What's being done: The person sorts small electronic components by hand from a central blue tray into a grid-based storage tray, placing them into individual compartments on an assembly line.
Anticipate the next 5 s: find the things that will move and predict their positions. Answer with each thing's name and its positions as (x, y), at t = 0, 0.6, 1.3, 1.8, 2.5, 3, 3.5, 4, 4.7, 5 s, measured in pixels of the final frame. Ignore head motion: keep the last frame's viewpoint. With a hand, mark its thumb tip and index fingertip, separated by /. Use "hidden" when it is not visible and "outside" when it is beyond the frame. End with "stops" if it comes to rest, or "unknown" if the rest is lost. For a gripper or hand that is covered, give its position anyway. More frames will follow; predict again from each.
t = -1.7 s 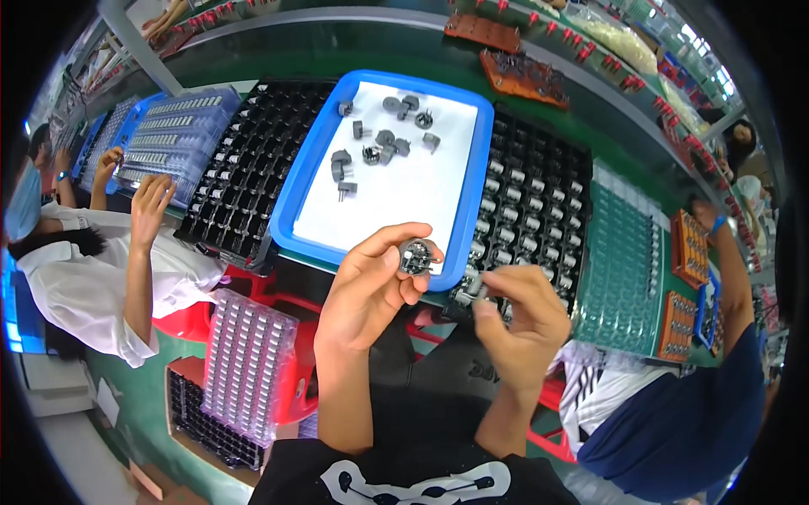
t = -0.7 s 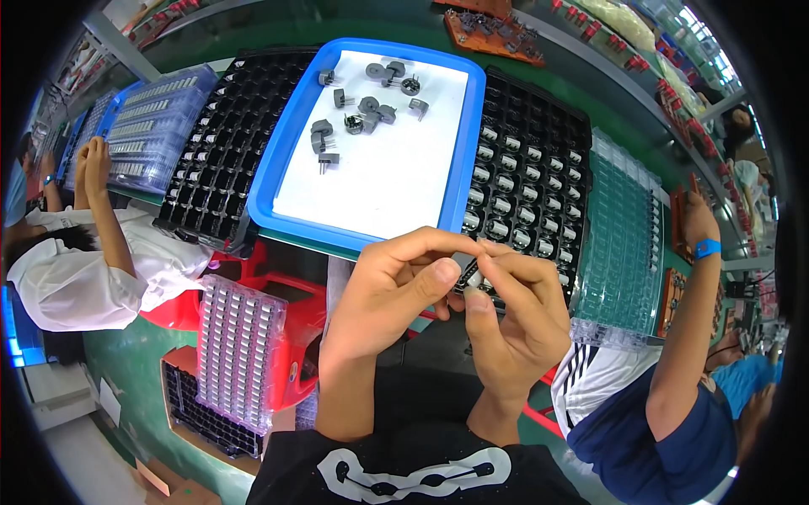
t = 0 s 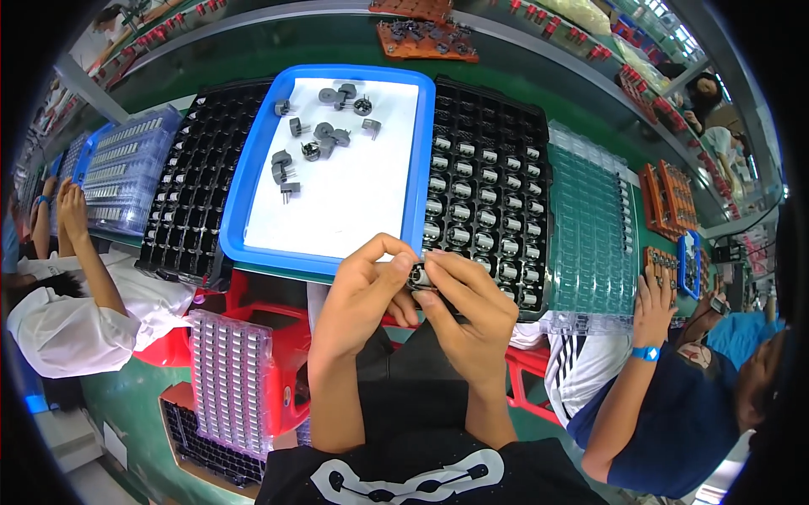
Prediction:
round grey plug housing: (420, 275) (529, 155) (532, 152) stops
small silver circuit module: (425, 275) (528, 154) hidden hidden hidden hidden hidden hidden hidden hidden
round grey plug housing: (370, 126) (370, 126) (370, 126) (370, 151) (371, 193) (359, 181) (350, 189) (375, 263) (430, 287) (437, 288)
small silver circuit module: hidden hidden hidden hidden hidden hidden hidden (413, 283) (435, 283) (436, 284)
left hand: (404, 252)/(412, 260) (369, 234)/(379, 236) (361, 202)/(356, 195) (374, 150)/(369, 127) (372, 199)/(368, 189) (355, 191)/(359, 178) (340, 190)/(349, 182) (351, 241)/(383, 235) (418, 303)/(416, 261) (423, 303)/(422, 267)
right hand: (426, 291)/(430, 261) (535, 164)/(539, 149) (513, 151)/(509, 144) (591, 223)/(592, 214) (626, 250)/(631, 255) (631, 249)/(634, 251) (640, 251)/(645, 243) (417, 303)/(422, 271) (433, 302)/(444, 269) (437, 301)/(443, 270)

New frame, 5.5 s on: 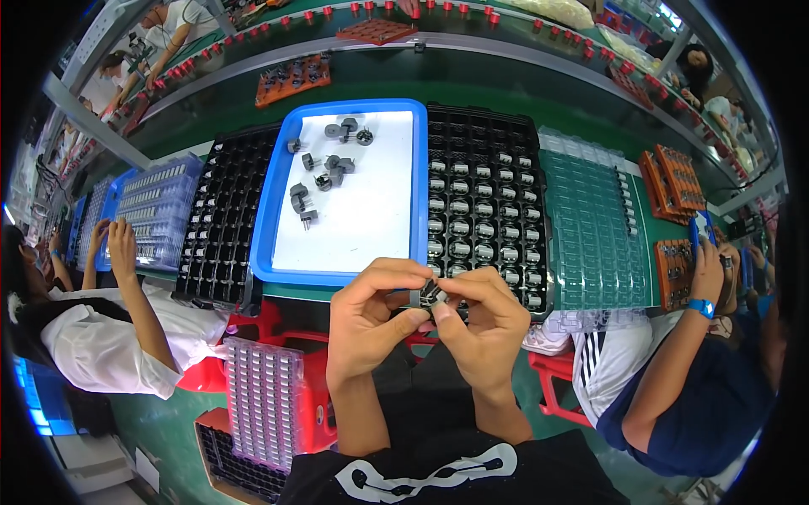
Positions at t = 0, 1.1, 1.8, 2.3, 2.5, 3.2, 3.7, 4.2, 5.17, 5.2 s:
round grey plug housing: (429, 297) (429, 298) (423, 288) (434, 275) (489, 177) hidden hidden hidden (481, 152) (481, 152)
small silver circuit module: (435, 293) (436, 294) (430, 287) (436, 275) (486, 176) hidden hidden hidden hidden hidden
round grey plug housing: (332, 162) (332, 162) (332, 162) (332, 162) (332, 162) hidden hidden hidden (323, 178) (322, 178)
left hand: (426, 314)/(420, 281) (428, 313)/(422, 280) (418, 295)/(421, 269) (429, 293)/(426, 261) (409, 263)/(410, 236) (365, 244)/(379, 233) (362, 173)/(349, 152) (363, 169)/(358, 169) (317, 180)/(315, 181) (317, 181)/(315, 181)
right hand: (439, 308)/(439, 283) (435, 309)/(440, 280) (436, 304)/(441, 280) (445, 287)/(447, 268) (500, 184)/(499, 173) (497, 157)/(496, 152) (497, 160)/(489, 148) (569, 211)/(565, 190) (632, 229)/(634, 234) (632, 229)/(635, 234)

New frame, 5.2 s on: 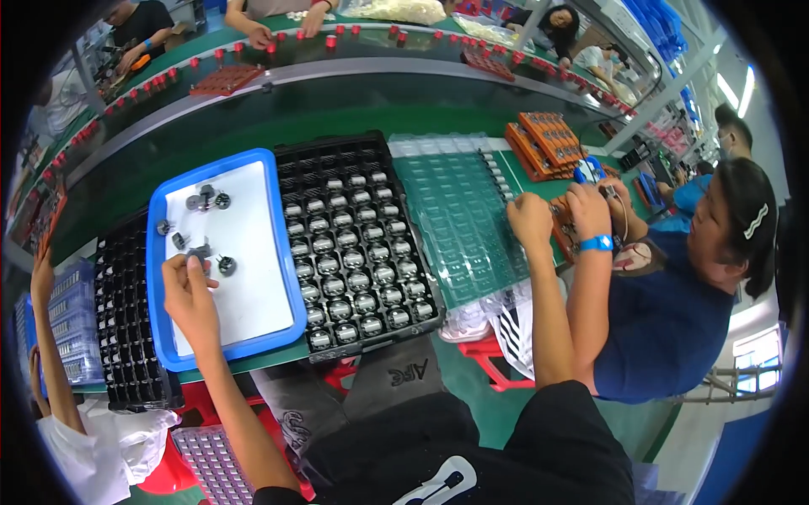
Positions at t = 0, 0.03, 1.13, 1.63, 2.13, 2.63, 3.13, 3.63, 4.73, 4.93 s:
round grey plug housing: (195, 256) (194, 257) (217, 347) (278, 369) (295, 373) (299, 367) (289, 351) (312, 330) hidden hidden
small silver circuit module: hidden hidden (313, 334) (315, 350) (316, 351) (317, 348) (305, 343) (323, 325) hidden hidden
left hand: (190, 260)/(190, 260) (190, 261)/(190, 261) (214, 340)/(217, 314) (288, 376)/(279, 341) (314, 379)/(298, 346) (317, 372)/(306, 344) (298, 360)/(286, 328) (321, 343)/(312, 320) (237, 269)/(220, 252) (237, 272)/(223, 269)
right hand: (514, 203)/(518, 206) (514, 203)/(518, 206) (322, 349)/(317, 324) (320, 369)/(321, 344) (322, 369)/(319, 344) (326, 363)/(321, 340) (315, 362)/(307, 336) (335, 331)/(328, 318) (326, 193)/(325, 187) (323, 206)/(313, 188)

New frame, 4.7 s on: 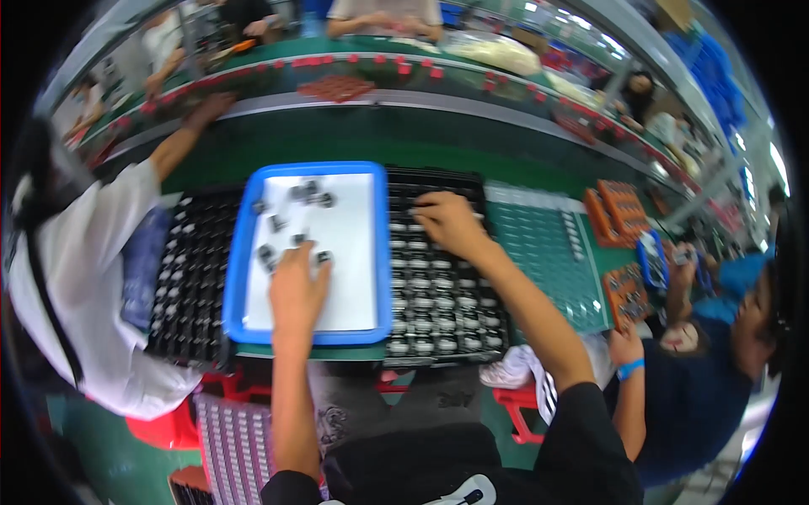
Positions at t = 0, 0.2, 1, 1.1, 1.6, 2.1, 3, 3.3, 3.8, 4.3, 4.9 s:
round grey plug housing: (324, 258) (314, 265) (317, 296) (327, 293) (321, 294) (319, 294) (364, 335) (370, 350) (379, 381) (381, 381) (383, 341)
small silver circuit module: hidden hidden hidden hidden hidden hidden (416, 345) (416, 359) (392, 382) (393, 382) (390, 340)
left hand: (325, 264)/(312, 245) (322, 267)/(309, 261) (326, 303)/(310, 288) (338, 303)/(321, 286) (335, 304)/(319, 285) (321, 304)/(307, 286) (367, 349)/(360, 314) (352, 340)/(378, 339) (369, 348)/(393, 374) (374, 349)/(394, 378) (371, 329)/(383, 316)
right hand: (420, 217)/(419, 212) (416, 228)/(410, 210) (572, 252)/(579, 256) (577, 257)/(585, 260) (584, 266)/(585, 266) (574, 258)/(580, 256) (420, 355)/(411, 332) (417, 370)/(412, 335) (403, 399)/(388, 377) (403, 395)/(389, 375) (403, 349)/(389, 330)

